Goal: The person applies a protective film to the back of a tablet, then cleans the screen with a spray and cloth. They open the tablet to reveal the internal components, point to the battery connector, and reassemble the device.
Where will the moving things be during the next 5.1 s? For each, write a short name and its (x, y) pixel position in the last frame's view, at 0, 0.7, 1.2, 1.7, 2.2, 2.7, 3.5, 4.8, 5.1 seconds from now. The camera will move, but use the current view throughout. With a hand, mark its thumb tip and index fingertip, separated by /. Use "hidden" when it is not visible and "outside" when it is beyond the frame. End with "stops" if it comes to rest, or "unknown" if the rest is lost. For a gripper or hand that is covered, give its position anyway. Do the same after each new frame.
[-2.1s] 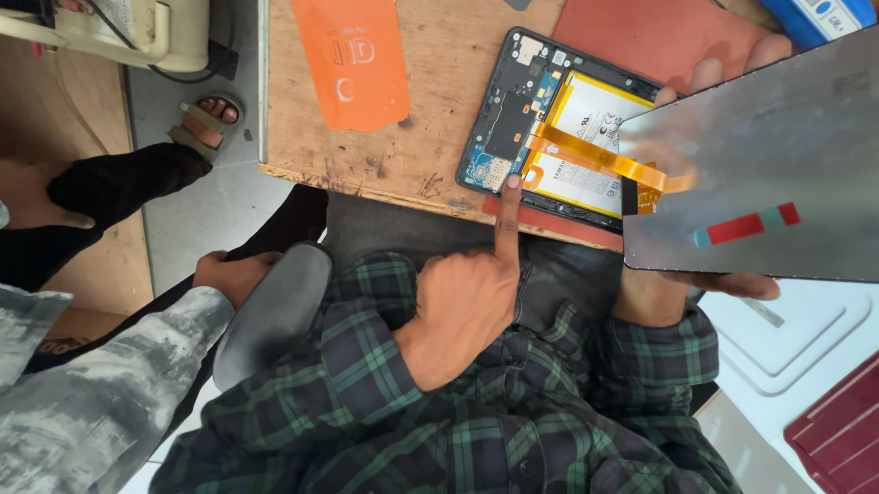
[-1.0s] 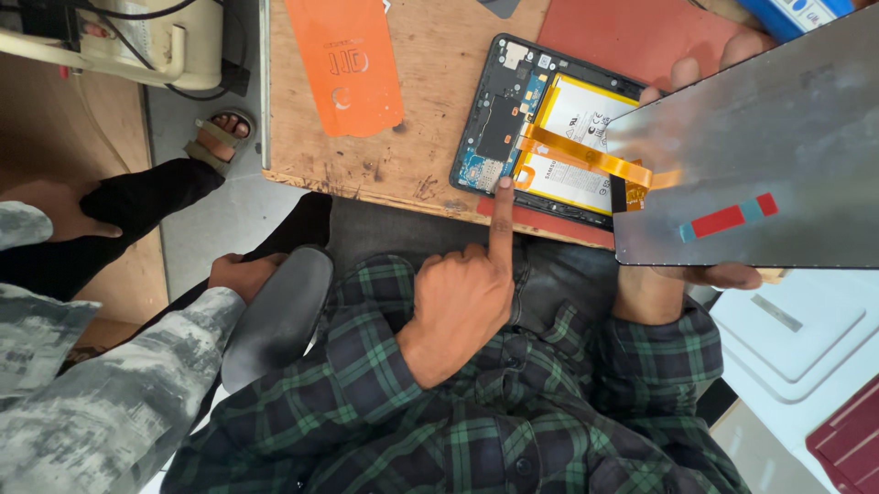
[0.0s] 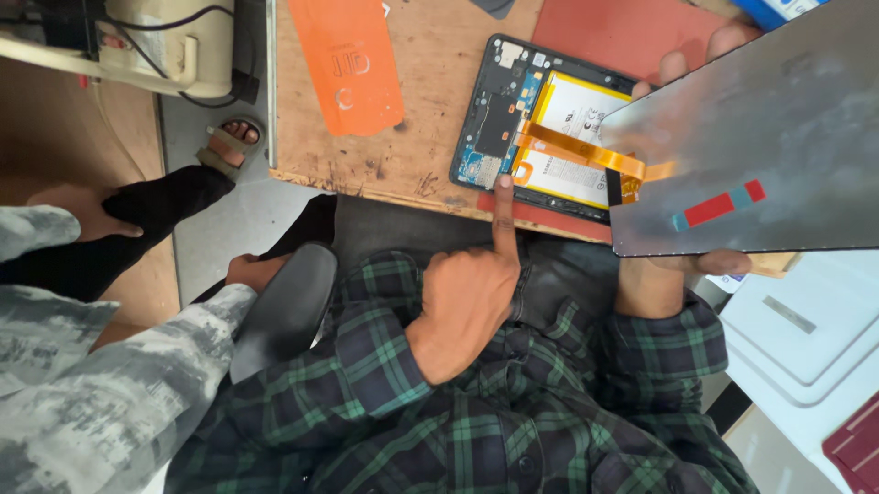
tablet display panel: (755, 144) (766, 153) (777, 158) (819, 143) (829, 235) (720, 302) (529, 169) stops
open tablet body with battery: (552, 134) (552, 134) (552, 134) (556, 147) (558, 154) (583, 150) (674, 140) (686, 144) (689, 145)
left hand: (492, 273)/(495, 185) (481, 256)/(500, 181) (489, 269)/(516, 183) (499, 161)/(520, 52) (504, 163)/(517, 57) (506, 162)/(545, 55) (552, 118)/(570, 35) (557, 95)/(566, 42) unknown
right hand: (734, 280)/(763, 67) (747, 278)/(776, 77) (742, 278)/(787, 79) (746, 257)/(807, 60) (754, 238)/(832, 38) (637, 307)/(785, 107) (488, 241)/(619, 161) (491, 241)/(628, 171) (492, 242)/(632, 176)

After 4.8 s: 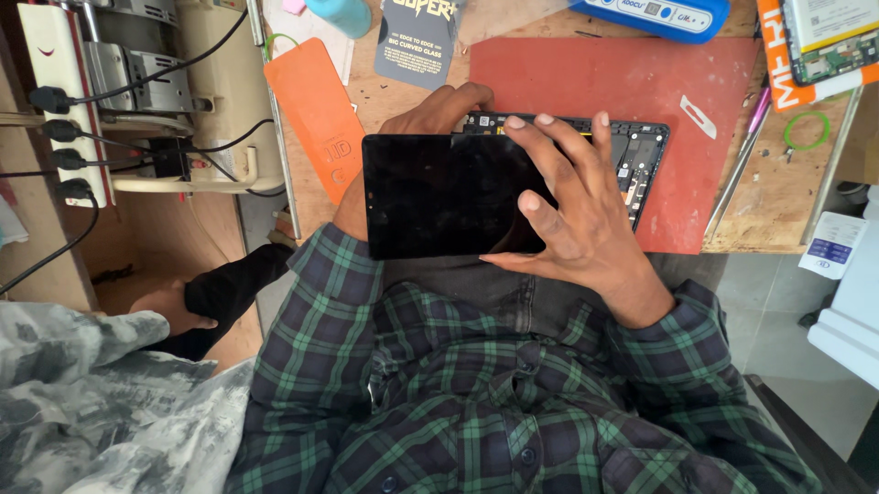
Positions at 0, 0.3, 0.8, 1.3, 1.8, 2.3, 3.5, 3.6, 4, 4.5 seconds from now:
tablet display panel: (477, 196) (477, 197) (478, 197) (476, 198) (475, 200) (479, 196) (488, 151) (490, 152) (489, 150) (504, 163)
open tablet body with battery: (618, 154) (619, 155) (619, 156) (620, 157) (619, 159) (626, 160) (637, 158) stops
right hand: (474, 263)/(521, 192) (475, 263)/(524, 195) (475, 264)/(526, 195) (474, 263)/(523, 197) (476, 264)/(525, 199) (476, 263)/(541, 195) (485, 233)/(600, 108) (485, 236)/(599, 105) (485, 234)/(577, 105) (654, 128)/(672, 71)

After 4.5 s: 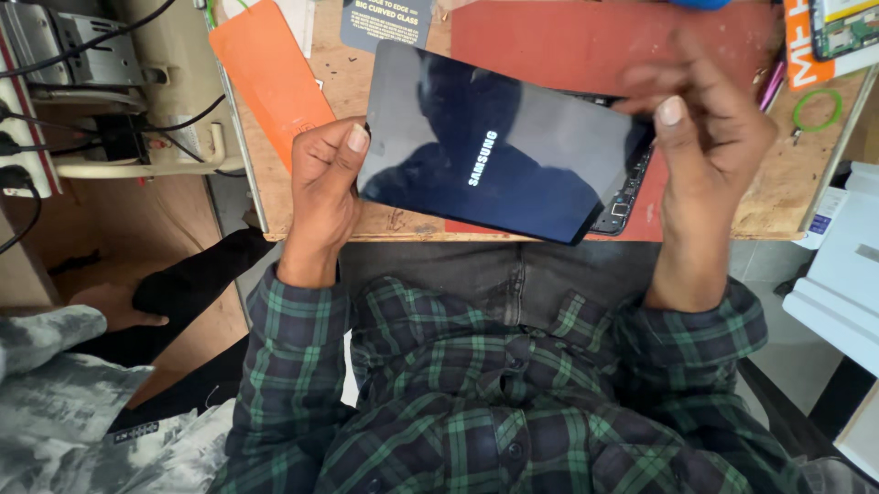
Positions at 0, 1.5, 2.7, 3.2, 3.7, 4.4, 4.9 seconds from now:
tablet display panel: (494, 144) (494, 103) (522, 74) (510, 28) (783, 59) (524, 159) (566, 152)
left hand: (361, 132)/(390, 139) (361, 81)/(378, 67) (402, 94)/(419, 92) (315, 118)/(325, 157) (510, 193)/(508, 184) (502, 189)/(524, 153) (488, 207)/(493, 156)
right hand: (662, 104)/(681, 38) (587, 80)/(602, 13) (537, 128)/(536, 31) (513, 150)/outside (690, 192)/(722, 104) (527, 230)/(669, 137) (542, 225)/(775, 156)

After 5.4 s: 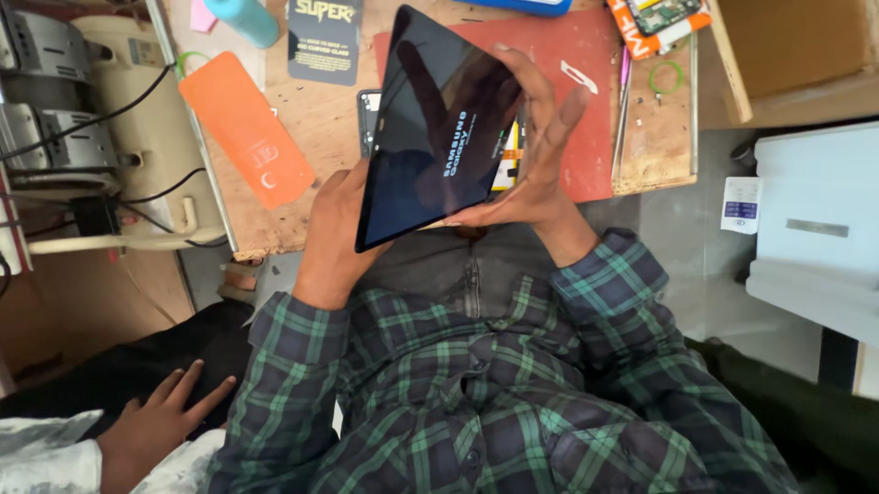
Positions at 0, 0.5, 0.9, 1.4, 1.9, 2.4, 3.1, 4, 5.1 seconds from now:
tablet display panel: (439, 130) (443, 124) (505, 102) (541, 103) (544, 100) (593, 101) (552, 79) (496, 152) (328, 267)
left hand: (403, 215)/(397, 183) (393, 220)/(389, 169) (389, 207)/(393, 200) (396, 166)/(389, 154) (402, 143)/(393, 135) (421, 168)/(402, 135) (364, 201)/(359, 167) (311, 217)/(322, 187) (194, 230)/(169, 230)
right hand: (444, 224)/(590, 93) (445, 219)/(592, 90) (466, 197)/(607, 65) (495, 190)/(591, 55) (504, 185)/(594, 58) (573, 210)/(516, 66) (642, 151)/(470, 112) (585, 177)/(413, 194) (421, 272)/(316, 279)

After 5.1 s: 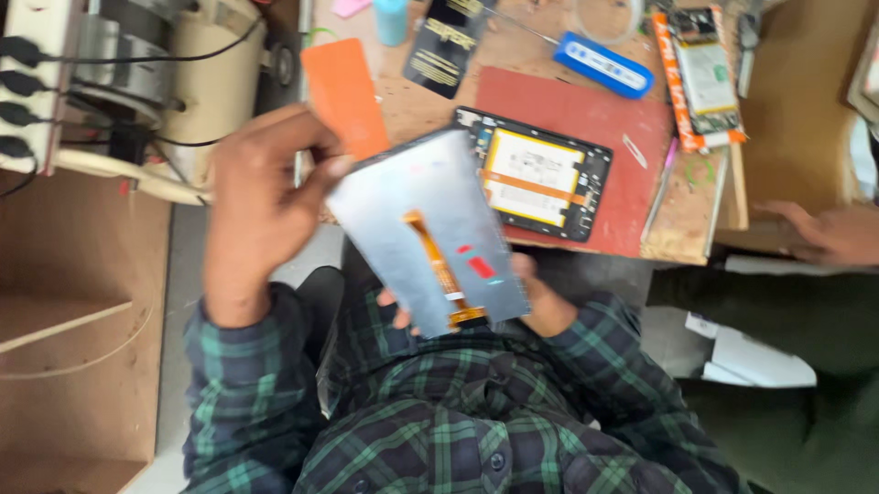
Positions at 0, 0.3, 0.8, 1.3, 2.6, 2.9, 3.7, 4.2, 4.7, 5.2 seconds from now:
tablet display panel: (429, 233) (383, 277) (311, 270) (345, 187) (270, 170) (229, 166) (182, 174) (185, 181) (152, 179) (120, 185)
orange film sheet: (346, 96) (346, 96) (346, 96) (346, 96) (346, 96) (348, 139) (342, 130) (412, 80) (433, 68) (433, 68)
left hand: (345, 164)/(330, 156) (255, 173)/(257, 193) (183, 154)/(228, 158) (369, 258)/(332, 151) (216, 176)/(291, 133) (160, 191)/(255, 132) (116, 213)/(199, 136) (114, 216)/(196, 137) (75, 224)/(171, 131) (80, 212)/(158, 135)
right hand: (523, 253)/(401, 246) (461, 276)/(355, 294) (403, 316)/(322, 310) (373, 298)/(352, 221) (443, 121)/(454, 53) (380, 239)/(362, 163) (369, 285)/(359, 214) (399, 196)/(414, 148) (345, 311)/(314, 237) (367, 270)/(341, 209)

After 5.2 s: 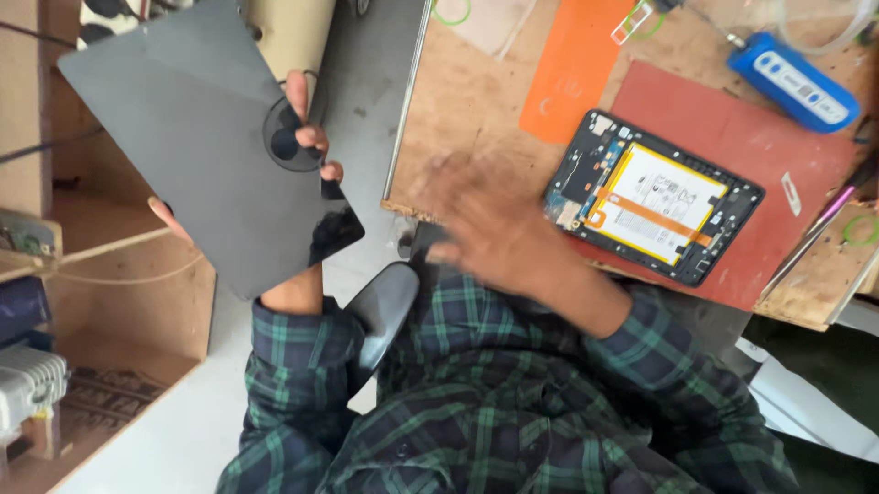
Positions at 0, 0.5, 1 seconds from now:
tablet display panel: (213, 148) (206, 156) (284, 143)
orange film sheet: (577, 62) (545, 71) (479, 115)
left hand: (172, 173)/(255, 97) (157, 205)/(245, 94) (239, 194)/(306, 95)
right hand: (445, 273)/(431, 205) (490, 203)/(522, 128) (451, 250)/(470, 172)

